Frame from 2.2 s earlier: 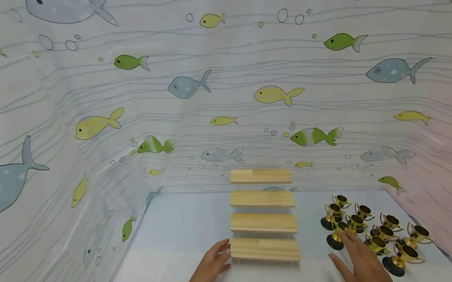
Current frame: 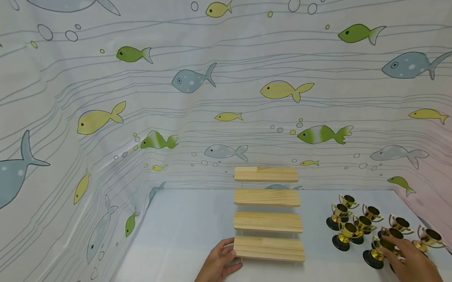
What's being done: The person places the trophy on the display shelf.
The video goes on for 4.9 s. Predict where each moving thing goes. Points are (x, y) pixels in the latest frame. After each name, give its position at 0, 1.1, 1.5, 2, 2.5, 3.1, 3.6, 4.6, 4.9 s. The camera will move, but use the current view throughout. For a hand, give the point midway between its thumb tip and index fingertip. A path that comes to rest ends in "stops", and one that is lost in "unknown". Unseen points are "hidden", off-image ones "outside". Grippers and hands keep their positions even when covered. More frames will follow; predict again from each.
small gold trophy with black base: (379, 252) (382, 236) (360, 209) (332, 193) (306, 178) (280, 169) (260, 162) (246, 163) (246, 162)
right hand: (383, 249) (385, 225) (364, 199) (332, 182) (305, 168) (277, 158) (254, 151) (239, 153) (239, 153)

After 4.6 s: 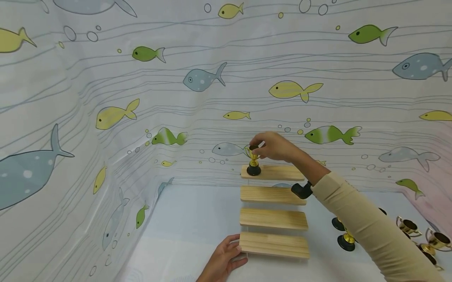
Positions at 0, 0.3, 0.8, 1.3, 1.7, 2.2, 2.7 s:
right hand: (247, 151) (247, 151) (247, 151) (268, 147) (302, 154) (343, 178) (375, 199)

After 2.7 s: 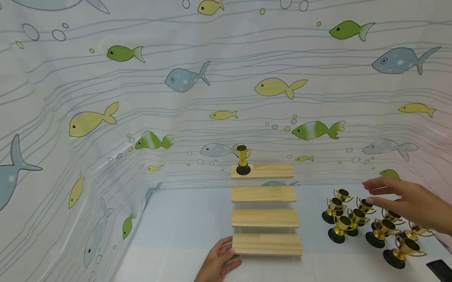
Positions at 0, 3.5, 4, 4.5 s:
small rose-gold trophy with black base: (400, 253) hidden (394, 235) (363, 207)

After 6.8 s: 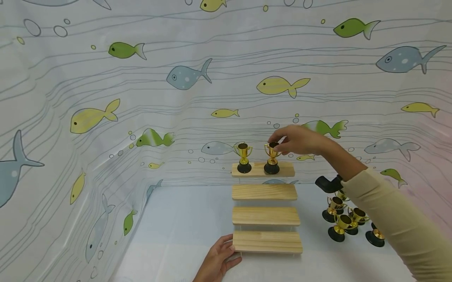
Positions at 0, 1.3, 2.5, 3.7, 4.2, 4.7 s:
right hand: (268, 147) (259, 148) (284, 142) (400, 182) (424, 203) (417, 217)

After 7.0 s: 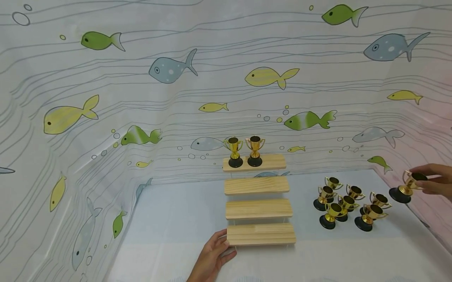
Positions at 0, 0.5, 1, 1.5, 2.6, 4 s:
small rose-gold trophy with black base: (408, 188) (356, 161) (313, 152) (291, 148) (278, 150) (277, 150)
right hand: (408, 176) (358, 152) (313, 141) (289, 137) (275, 139) (272, 140)

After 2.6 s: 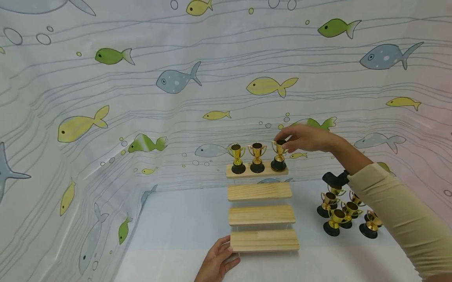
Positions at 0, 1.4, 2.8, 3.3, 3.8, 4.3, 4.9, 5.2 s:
right hand: (275, 144) (273, 146) (314, 153) (344, 173) (368, 194) (374, 208) (373, 217) (373, 218)

